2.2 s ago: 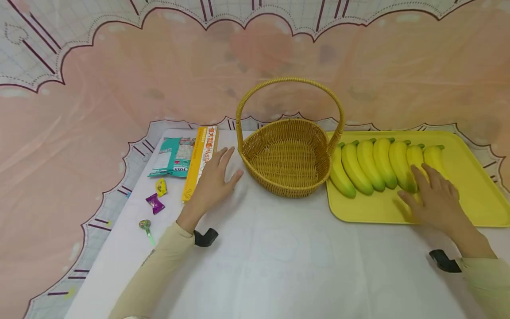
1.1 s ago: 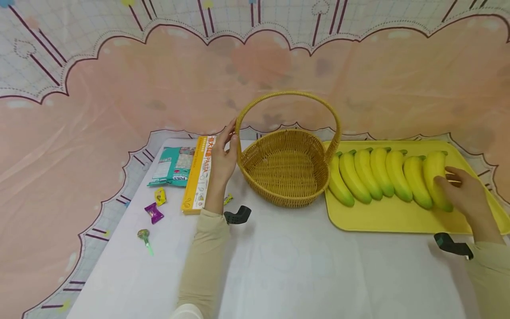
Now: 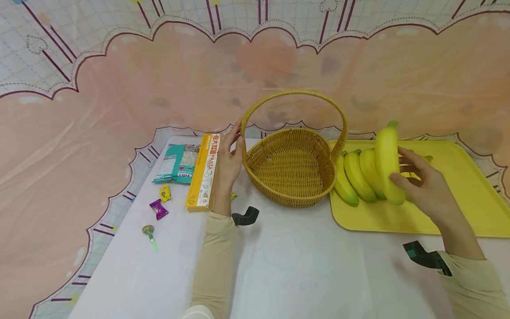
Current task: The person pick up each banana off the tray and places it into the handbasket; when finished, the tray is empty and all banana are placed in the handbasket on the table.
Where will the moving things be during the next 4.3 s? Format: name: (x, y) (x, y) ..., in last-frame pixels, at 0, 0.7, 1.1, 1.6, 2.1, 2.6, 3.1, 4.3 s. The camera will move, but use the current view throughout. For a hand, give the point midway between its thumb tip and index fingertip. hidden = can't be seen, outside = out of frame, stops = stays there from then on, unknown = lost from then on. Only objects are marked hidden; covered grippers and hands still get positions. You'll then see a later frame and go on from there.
yellow banana: (387, 164) (323, 163) (302, 160) (286, 171) (271, 177) stops
right hand: (387, 161) (322, 160) (296, 152) (275, 161) (264, 167) (266, 157) (288, 153) (397, 158)

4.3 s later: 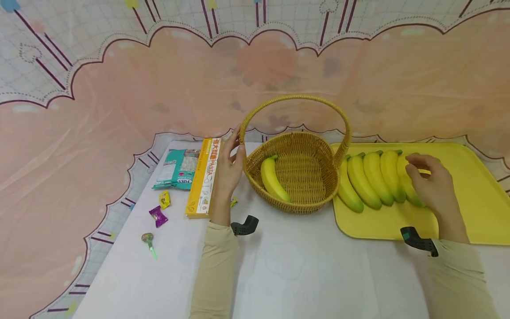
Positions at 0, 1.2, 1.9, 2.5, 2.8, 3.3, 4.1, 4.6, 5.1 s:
yellow banana: hidden (428, 180) (402, 180) (370, 177) (344, 174) (315, 167) (295, 177) (289, 183) (287, 182)
right hand: (402, 162) (427, 169) (403, 172) (371, 178) (347, 175) (308, 155) (283, 164) (276, 169) (280, 165)

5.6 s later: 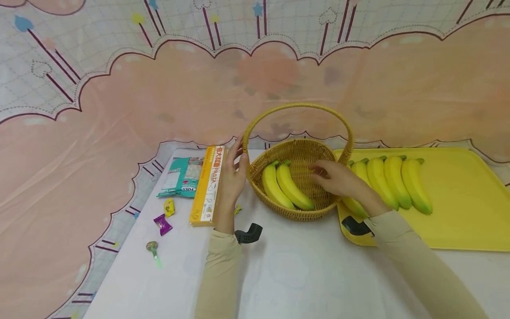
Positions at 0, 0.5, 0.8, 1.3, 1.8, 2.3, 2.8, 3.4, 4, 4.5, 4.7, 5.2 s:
yellow banana: (415, 185) (415, 185) (415, 185) (415, 185) (412, 185) (416, 185) (408, 190) (397, 190) (364, 186) (325, 165) (317, 165) (307, 173)
right hand: (305, 173) (333, 173) (359, 172) (406, 169) (409, 178) (414, 178) (405, 184) (393, 189) (362, 193) (321, 165) (310, 160) (297, 164)

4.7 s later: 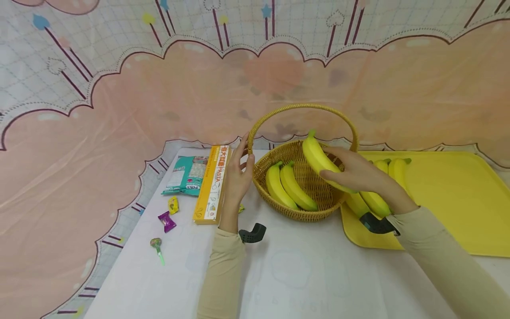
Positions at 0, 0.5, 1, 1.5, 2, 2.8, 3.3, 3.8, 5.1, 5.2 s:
yellow banana: (322, 165) (310, 173) (305, 183) stops
yellow banana: (398, 173) (398, 173) (398, 173) (398, 173) (398, 173) (396, 184) (387, 189) (355, 192) (282, 182) (279, 184)
right hand: (315, 160) (302, 164) (298, 172) (304, 172) (349, 174) (398, 177) (389, 182) (358, 199) (276, 172) (273, 174)

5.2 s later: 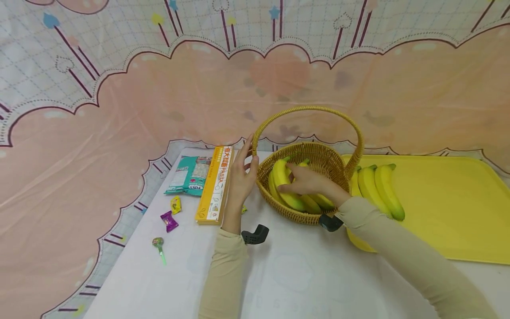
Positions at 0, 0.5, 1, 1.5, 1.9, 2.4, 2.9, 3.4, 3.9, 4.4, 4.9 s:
yellow banana: (387, 191) (387, 191) (387, 191) (387, 191) (387, 191) (394, 193) (399, 201) (393, 202) (358, 189) (319, 176) (301, 181)
right hand: (277, 176) (271, 172) (297, 167) (357, 169) (380, 174) (385, 181) (390, 187) (384, 194) (353, 185) (311, 166) (291, 172)

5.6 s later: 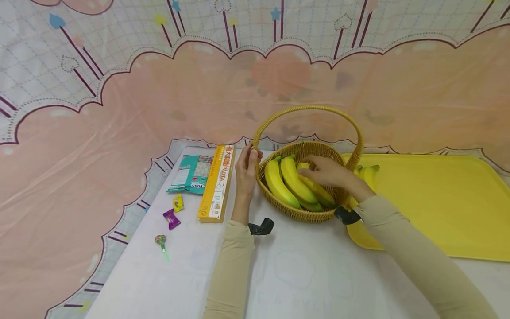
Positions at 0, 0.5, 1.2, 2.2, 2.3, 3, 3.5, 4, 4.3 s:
yellow banana: (368, 178) (368, 178) (372, 192) (375, 205) (375, 207) (349, 191) (328, 172) (317, 173) (311, 179)
right hand: (294, 166) (336, 174) (365, 178) (369, 193) (368, 196) (345, 185) (320, 158) (306, 159) (299, 165)

